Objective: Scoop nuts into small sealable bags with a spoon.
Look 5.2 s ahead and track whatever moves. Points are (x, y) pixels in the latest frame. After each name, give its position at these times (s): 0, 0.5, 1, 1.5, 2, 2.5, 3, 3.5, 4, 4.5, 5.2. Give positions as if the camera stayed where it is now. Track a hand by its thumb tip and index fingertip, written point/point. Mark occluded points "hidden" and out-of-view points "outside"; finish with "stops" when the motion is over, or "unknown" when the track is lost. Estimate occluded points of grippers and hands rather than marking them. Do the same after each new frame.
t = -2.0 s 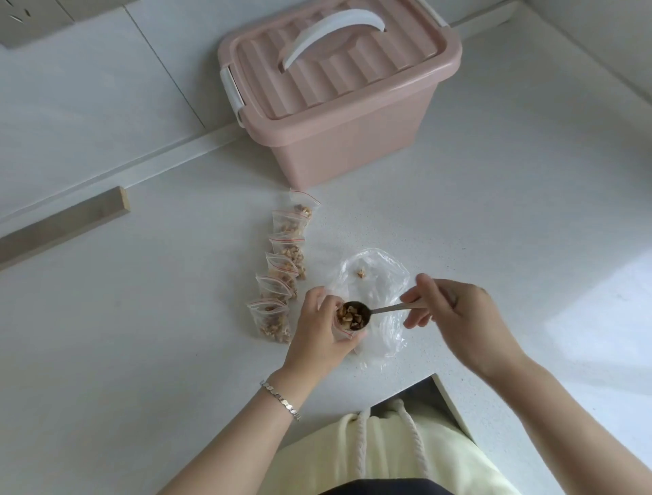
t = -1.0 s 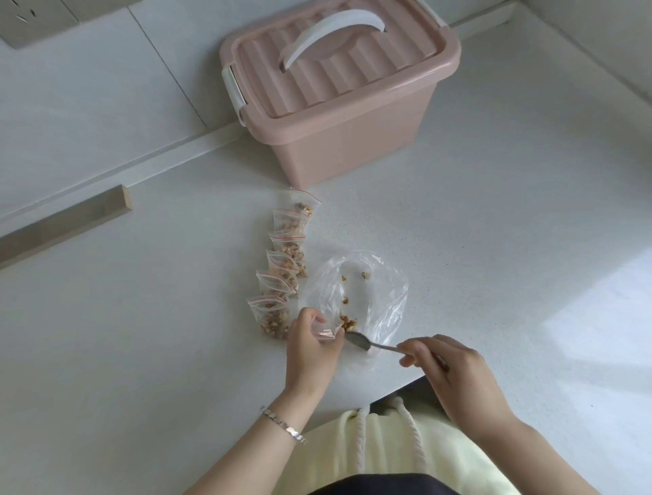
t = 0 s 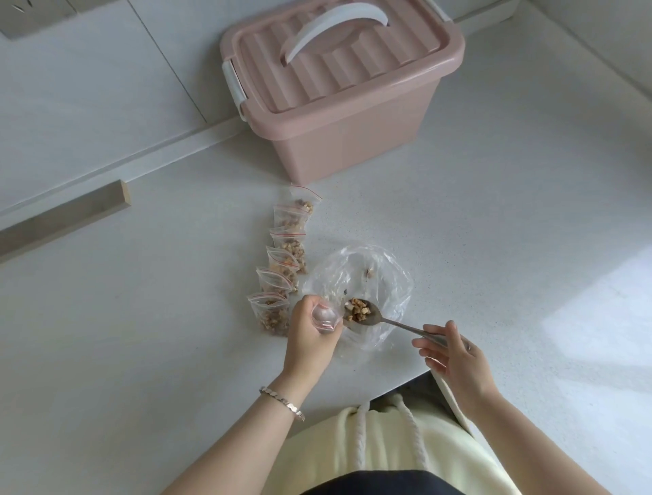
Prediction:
metal spoon: (402, 326) (405, 316) (410, 320) (402, 341) (399, 347) (391, 328) (387, 325) (419, 317) (379, 324) (402, 301) (407, 320)
large clear plastic bag: (365, 292) (363, 293) (363, 293) (363, 293) (372, 292) (367, 290) (370, 287) (372, 281) (372, 281) (372, 281) (359, 281)
small zip bag of nuts: (326, 319) (332, 335) (323, 333) (333, 342) (339, 330) (315, 318) (327, 319) (330, 327) (331, 329) (340, 309) (323, 315)
left hand: (341, 320)/(330, 308) (346, 336)/(336, 313) (343, 333)/(329, 322) (353, 343)/(339, 336) (351, 326)/(338, 329) (330, 317)/(319, 312) (339, 319)/(329, 313) (336, 329)/(334, 322) (347, 327)/(333, 316) (360, 294)/(339, 288) (330, 303)/(317, 298)
right hand: (447, 321)/(420, 331) (451, 287)/(422, 311) (445, 306)/(421, 326) (423, 333)/(404, 348) (427, 340)/(407, 350) (428, 319)/(404, 329) (421, 316)/(398, 326) (475, 298)/(444, 318) (403, 315)/(386, 329) (430, 297)/(409, 306) (447, 315)/(421, 324)

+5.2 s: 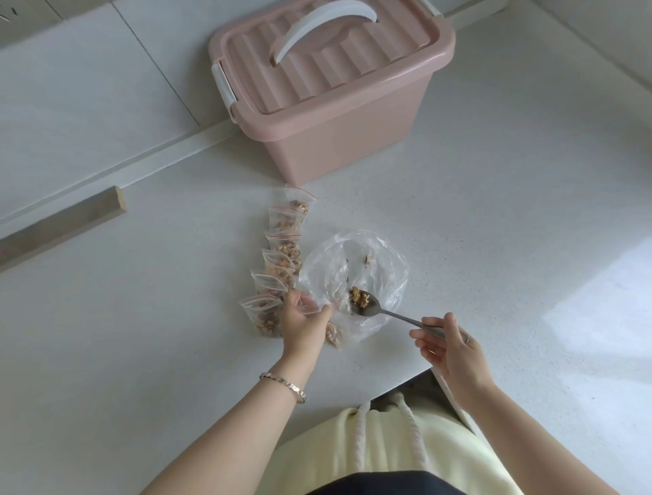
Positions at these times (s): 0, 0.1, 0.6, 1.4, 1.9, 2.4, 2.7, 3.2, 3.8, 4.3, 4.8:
metal spoon: (405, 318) (410, 319) (417, 311) (416, 320) (441, 303) (393, 302) (465, 354) (454, 267) (507, 328) (484, 311) (487, 316)
large clear plastic bag: (356, 282) (361, 283) (368, 281) (368, 281) (368, 281) (371, 276) (382, 268) (398, 285) (381, 306) (391, 293) (386, 286)
small zip bag of nuts: (320, 316) (323, 315) (331, 319) (278, 344) (282, 330) stops
left hand: (328, 304)/(314, 300) (333, 309)/(320, 303) (340, 322)/(333, 309) (303, 326)/(274, 331) (353, 289)/(306, 258) (346, 287)/(333, 254) (341, 284)/(333, 233) (352, 316)/(368, 266) (342, 317)/(324, 276) (378, 332)/(349, 279) (373, 324)/(345, 273)
right hand: (446, 312)/(420, 323) (451, 313)/(424, 321) (468, 281)/(435, 308) (450, 303)/(427, 324) (414, 288)/(423, 311) (366, 304)/(395, 284) (408, 287)/(413, 261) (456, 280)/(450, 280) (422, 331)/(415, 288) (421, 278)/(424, 241) (415, 257)/(413, 245)

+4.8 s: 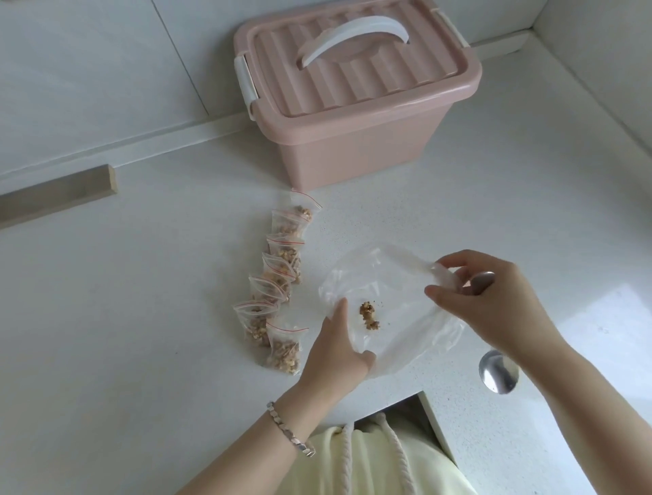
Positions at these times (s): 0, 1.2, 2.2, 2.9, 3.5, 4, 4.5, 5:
metal spoon: (495, 353) (390, 327) (394, 326) (401, 334) (398, 338) (403, 319) stops
large clear plastic bag: (390, 308) (360, 310) (356, 304) (367, 303) (365, 308) (369, 303) stops
left hand: (370, 344)/(346, 288) (314, 300)/(328, 269) (340, 297)/(323, 259) (348, 308)/(328, 272) (329, 303)/(329, 272) (329, 304)/(341, 269) (322, 302)/(334, 264) (325, 301)/(337, 260)
right hand: (426, 284)/(427, 272) (410, 334)/(394, 331) (430, 329)/(405, 329) (430, 336)/(410, 336) (437, 343)/(412, 345) (429, 326)/(410, 325) (444, 336)/(420, 334) (435, 323)/(413, 326)

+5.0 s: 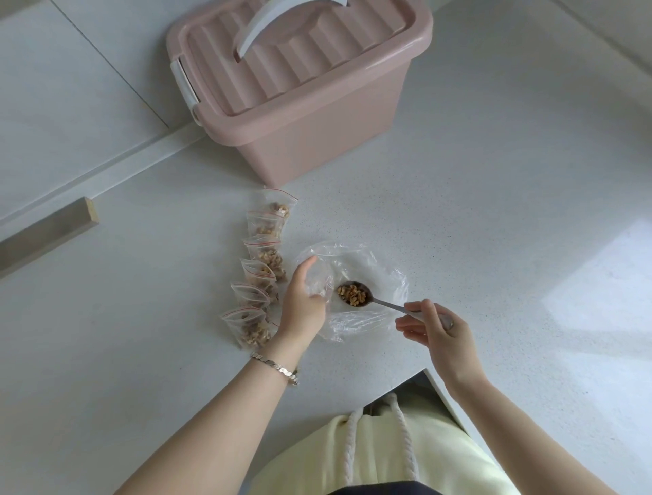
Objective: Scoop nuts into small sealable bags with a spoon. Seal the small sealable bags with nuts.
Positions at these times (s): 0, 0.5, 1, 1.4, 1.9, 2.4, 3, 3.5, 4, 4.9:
metal spoon: (392, 306) (419, 301) (410, 299) (342, 356) (364, 368) (353, 393) (315, 395) hidden (396, 319) (353, 354)
large clear plastic bag: (354, 291) (365, 279) (377, 269) stops
small zip bag of nuts: hidden hidden hidden (290, 345) (303, 347) (304, 329) (321, 331) (325, 331) (308, 333) (326, 361)
left hand: (311, 296)/(316, 252) (324, 284)/(329, 240) (307, 304)/(280, 265) (318, 361)/(268, 325) (313, 353)/(292, 317) (332, 334)/(305, 313) (338, 337)/(328, 305) (347, 334)/(323, 300) (332, 341)/(306, 308) (322, 348)/(321, 353)
right hand: (423, 301)/(401, 308) (461, 301)/(432, 305) (475, 283)/(438, 295) (445, 301)/(408, 314) (455, 305)/(417, 322) (446, 310)/(413, 331) (399, 278)/(383, 309) (352, 336)/(361, 336) (447, 294)/(428, 295) (335, 350)/(338, 339)

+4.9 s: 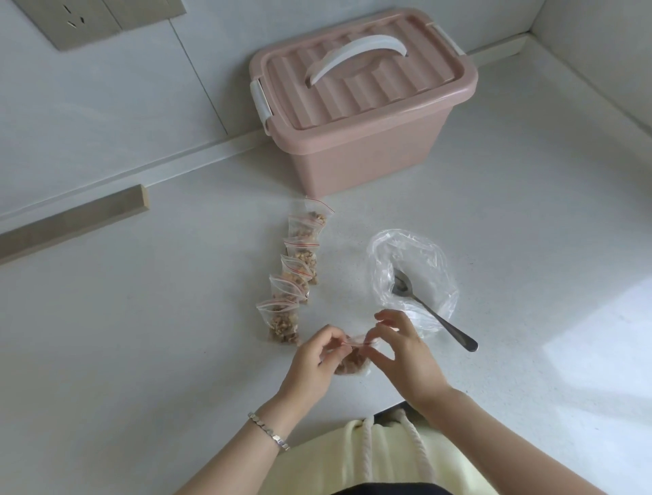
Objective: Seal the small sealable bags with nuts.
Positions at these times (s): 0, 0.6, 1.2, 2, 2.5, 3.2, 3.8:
small zip bag of nuts: (352, 357) (392, 348) (384, 346) (396, 362) (396, 369) (390, 365) (378, 359)
left hand: (348, 347)/(348, 349) (398, 331)/(391, 329) (388, 315)/(398, 322) (407, 338)/(411, 328) (415, 337)/(413, 335) (392, 353)/(393, 347) (371, 347)/(372, 352)
right hand: (360, 350)/(363, 340) (389, 319)/(398, 320) (407, 327)/(413, 299) (410, 334)/(424, 314) (414, 337)/(407, 318) (395, 349)/(388, 352) (365, 349)/(367, 357)

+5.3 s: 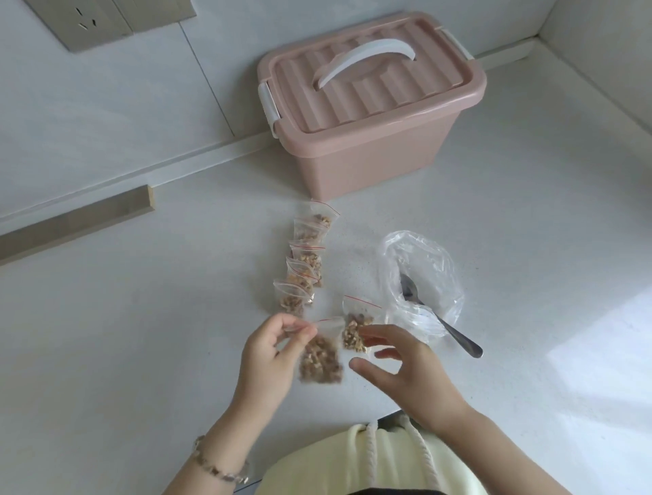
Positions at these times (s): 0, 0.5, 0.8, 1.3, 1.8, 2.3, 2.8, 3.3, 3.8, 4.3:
small zip bag of nuts: (321, 354) (379, 363) (380, 363) (387, 368) (393, 378) (416, 384) (401, 376) (401, 377) (401, 381) (406, 377)
left hand: (311, 328)/(311, 332) (382, 324)/(394, 322) (379, 323)/(387, 327) (397, 327)/(403, 325) (406, 343)/(407, 332) (398, 348)/(401, 337) (383, 328)/(385, 339) (386, 340)/(395, 330) (403, 346)/(409, 351) (416, 361)/(408, 350)
right hand: (349, 360)/(354, 334) (387, 333)/(372, 331) (402, 328)/(393, 336) (396, 340)/(390, 341) (406, 349)/(396, 349) (443, 355)/(420, 347) (435, 358)/(415, 353) (431, 358)/(411, 352) (422, 354)/(402, 349) (411, 353)/(400, 355)

